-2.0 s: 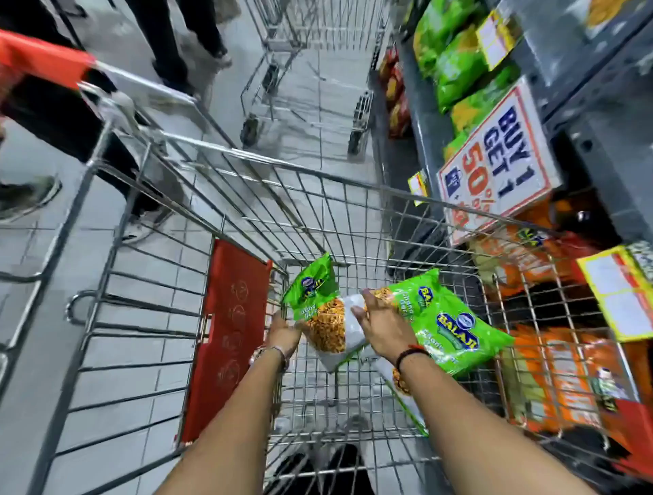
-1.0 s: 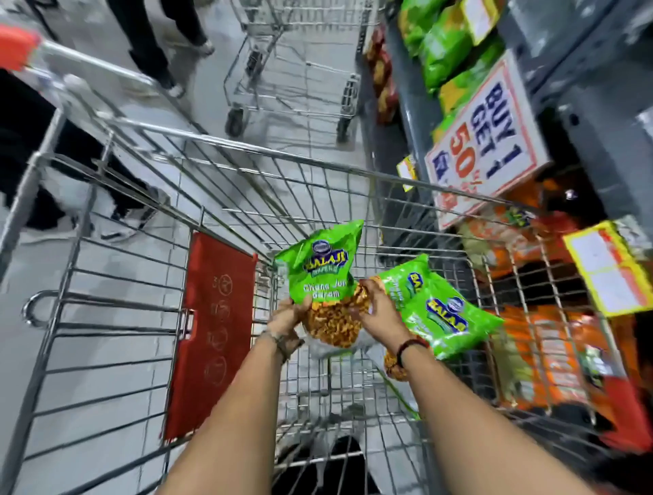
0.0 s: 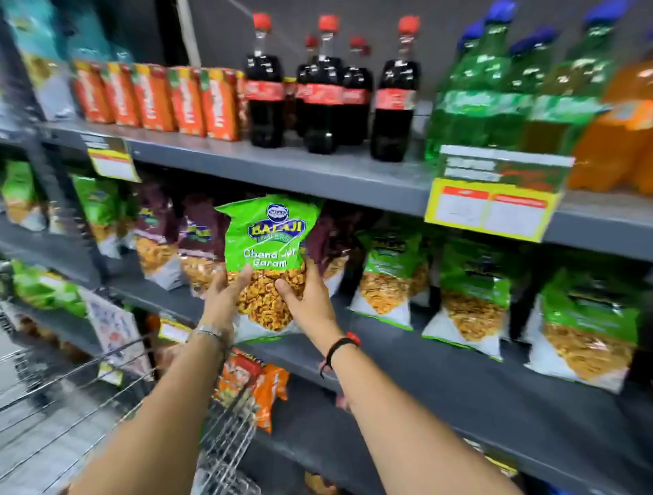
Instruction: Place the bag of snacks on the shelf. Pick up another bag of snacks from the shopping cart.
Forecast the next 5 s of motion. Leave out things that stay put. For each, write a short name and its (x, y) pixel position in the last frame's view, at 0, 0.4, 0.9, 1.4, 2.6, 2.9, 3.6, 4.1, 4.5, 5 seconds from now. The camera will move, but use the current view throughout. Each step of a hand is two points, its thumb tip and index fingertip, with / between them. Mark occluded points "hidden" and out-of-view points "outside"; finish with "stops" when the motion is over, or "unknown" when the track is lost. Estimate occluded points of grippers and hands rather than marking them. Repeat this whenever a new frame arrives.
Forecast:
green Balaji snack bag: (265, 265) (390, 293) (385, 279) (413, 273) stops
green Balaji snack bag: (173, 446) (173, 446) (173, 446) (173, 446) (173, 448) (171, 447) (121, 384) (353, 313) (458, 317) (475, 317)
left hand: (255, 263)/(247, 263) (359, 307)/(354, 292) (367, 302)/(364, 287) (302, 312)/(285, 300) (152, 447)/(148, 456) (155, 447)/(148, 450) (103, 388)/(94, 385) (334, 315)/(326, 301) (439, 312)/(419, 298) (459, 310)/(437, 300)
right hand: (276, 279)/(299, 253) (375, 312)/(396, 291) (383, 312)/(400, 301) (322, 323)/(340, 289) (179, 453)/(193, 449) (170, 448)/(183, 448) (125, 389)/(159, 360) (367, 315)/(388, 297) (475, 315)/(496, 305) (491, 316)/(503, 311)

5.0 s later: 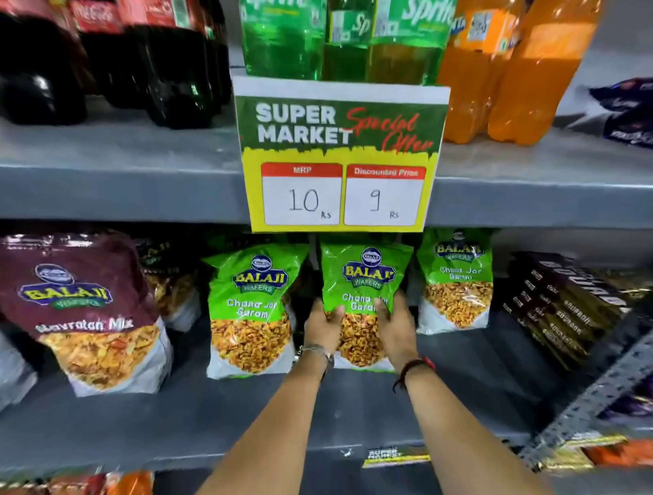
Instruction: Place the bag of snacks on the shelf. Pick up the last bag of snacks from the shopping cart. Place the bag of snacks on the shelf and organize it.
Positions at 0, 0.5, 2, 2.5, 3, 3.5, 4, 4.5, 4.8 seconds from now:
green Balaji snack bag: outside outside outside outside outside (210, 392) (455, 327) (460, 304) (466, 303)
left hand: (345, 304)/(320, 296) (273, 352)/(259, 317) outside outside outside (220, 449)/(184, 383) (443, 344)/(405, 309) (463, 320)/(431, 298) (470, 328)/(426, 311)
right hand: (377, 299)/(387, 288) (300, 324)/(320, 281) outside outside outside (213, 377)/(254, 325) (466, 321)/(486, 295) (469, 302)/(496, 284) (509, 321)/(496, 315)

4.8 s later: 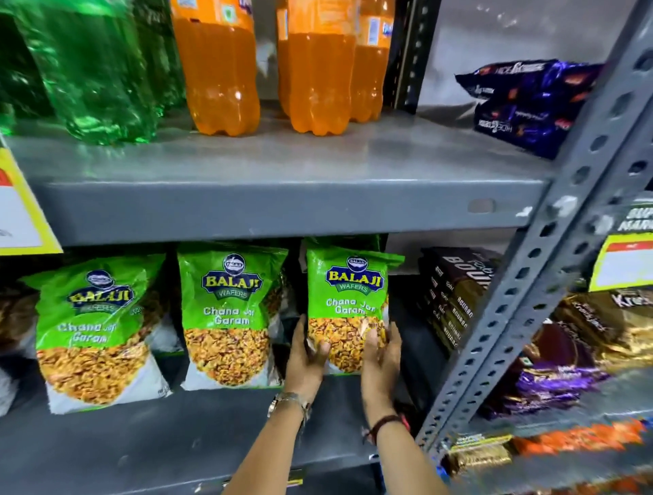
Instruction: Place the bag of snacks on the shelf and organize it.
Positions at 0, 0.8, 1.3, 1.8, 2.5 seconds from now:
green Balaji snack bag: (97, 335) (97, 335) (97, 335) (97, 335) (116, 326)
green Balaji snack bag: (230, 317) (230, 317) (242, 312) stops
left hand: (344, 336)/(314, 317) (267, 348)/(246, 325) (227, 347)/(207, 334) (89, 362)/(87, 335) (71, 373)/(82, 339)
right hand: (372, 327)/(381, 318) (323, 345)/(327, 331) (243, 359)/(277, 324) (182, 366)/(202, 336) (109, 375)/(164, 339)

